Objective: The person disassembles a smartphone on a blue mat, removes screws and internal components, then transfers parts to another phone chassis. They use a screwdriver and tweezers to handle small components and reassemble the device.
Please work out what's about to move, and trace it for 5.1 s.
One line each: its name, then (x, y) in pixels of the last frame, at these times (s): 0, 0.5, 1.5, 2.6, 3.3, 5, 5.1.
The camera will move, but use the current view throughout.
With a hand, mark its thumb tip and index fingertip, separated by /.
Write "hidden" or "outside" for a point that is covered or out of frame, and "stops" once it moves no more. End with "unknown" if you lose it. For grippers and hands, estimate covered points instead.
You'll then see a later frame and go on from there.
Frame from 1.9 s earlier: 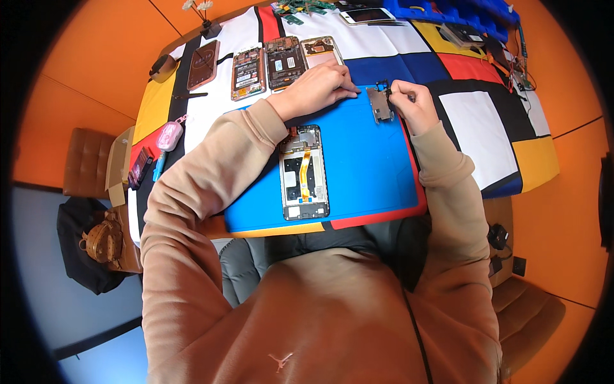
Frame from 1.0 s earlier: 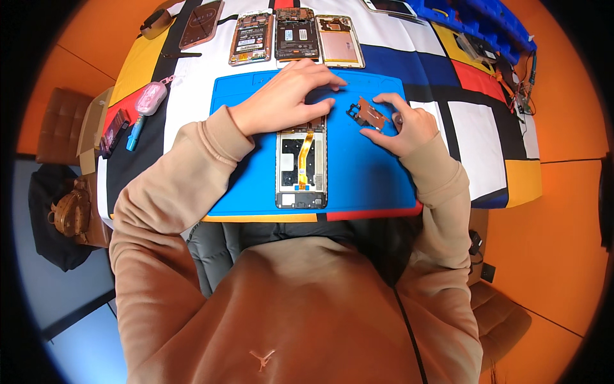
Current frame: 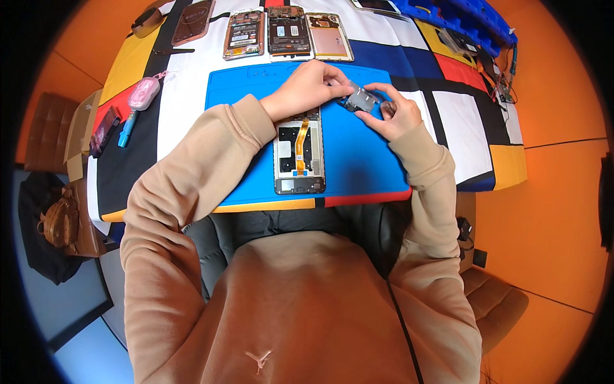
black and metal motherboard cover plate: (360, 100) (360, 90) (368, 89) (399, 69) stops
gray precision screwdriver: hidden (405, 111) (417, 110) (432, 114) (433, 112) stops
left hand: (352, 90)/(349, 89) (351, 78)/(351, 80) (349, 84)/(345, 78) (343, 88)/(339, 84) (337, 110)/(334, 104) (339, 95)/(336, 87) (339, 95)/(336, 88)
right hand: (361, 116)/(368, 92) (379, 104)/(377, 88) (383, 97)/(385, 96) (404, 87)/(407, 84) stops

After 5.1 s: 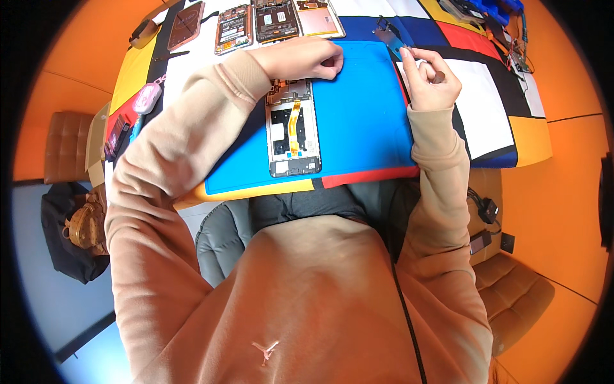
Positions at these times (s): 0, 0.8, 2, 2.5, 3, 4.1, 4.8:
black and metal motherboard cover plate: (390, 36) (391, 36) (394, 36) (390, 39) (363, 24) (313, 23) (313, 23)
gray precision screwdriver: (434, 75) (436, 76) (440, 80) (438, 81) (414, 44) hidden (332, 58)
left hand: (335, 73)/(332, 66) (341, 70)/(339, 67) (343, 66)/(331, 58) (336, 37)/(338, 41) (267, 66)/(280, 67) (256, 85)/(268, 83) (251, 87)/(260, 83)
right hand: (400, 54)/(402, 51) (402, 54)/(405, 51) (407, 53)/(408, 51) (403, 56)/(405, 53) (382, 35)/(386, 34) (361, 5)/(351, 14) (318, 41)/(311, 46)

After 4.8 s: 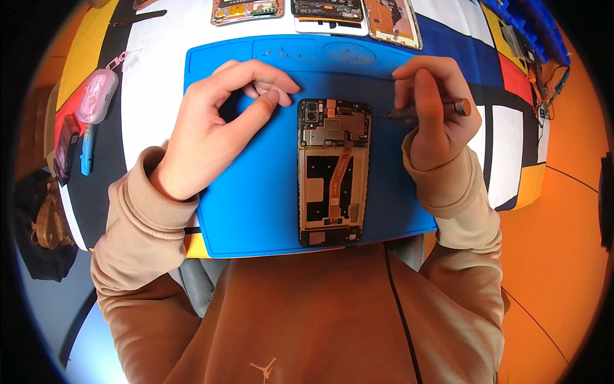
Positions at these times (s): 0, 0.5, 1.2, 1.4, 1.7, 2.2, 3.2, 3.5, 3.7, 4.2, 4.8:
gray precision screwdriver: (430, 111) (422, 106) (416, 106) stops
left hand: (274, 98)/(291, 93) (280, 112)/(301, 96) (280, 122)/(312, 88) (280, 121)/(312, 91) (282, 121)/(311, 94) (283, 122)/(312, 99) (282, 121)/(312, 100) unknown
right hand: (418, 72)/(400, 70) (409, 74)/(434, 57) (391, 79)/(423, 61) (380, 81)/(423, 71) (389, 94)/(426, 99) (391, 94)/(432, 102) (400, 91)/(427, 85) (396, 94)/(431, 91) (395, 97)/(432, 91) (394, 103)/(436, 97) (402, 106)/(435, 102)

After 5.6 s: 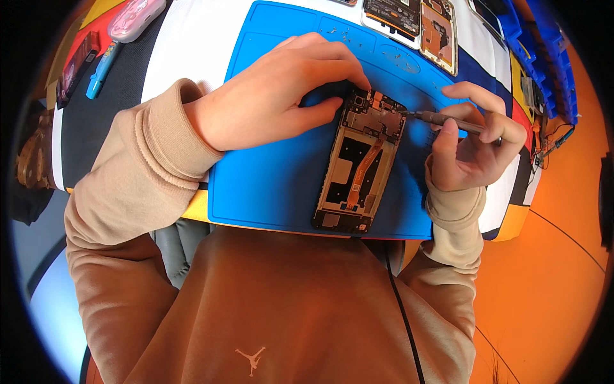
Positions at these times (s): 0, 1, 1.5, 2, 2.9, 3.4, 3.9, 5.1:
gray precision screwdriver: (453, 122) (454, 98) (440, 73) (443, 45) (451, 49) (457, 56) (446, 57) (452, 117)
right hand: (442, 115)/(482, 125) (459, 89)/(480, 84) (437, 63)/(459, 60) (463, 38)/(470, 34) (471, 47)/(461, 44) (478, 54)/(467, 52) (469, 53)/(459, 52) (460, 101)/(456, 89)

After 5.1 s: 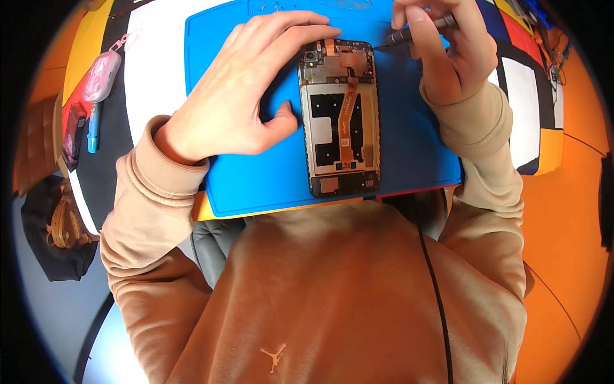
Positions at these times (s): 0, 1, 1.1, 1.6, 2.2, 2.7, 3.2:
opened smartphone chassis with orange flex cable: (340, 117) (328, 83) (323, 77) stops
gray precision screwdriver: (416, 32) (443, 25) (432, 22) (422, 22) stops
left hand: (272, 100)/(332, 38) (306, 115)/(311, 38) (300, 112)/(300, 39) (312, 106)/(304, 42) unknown
right hand: (416, 12)/(403, 1) (468, 5)/outside (456, 2)/outside (441, 2)/outside outside (411, 1)/(440, 4) (410, 7)/(444, 5)

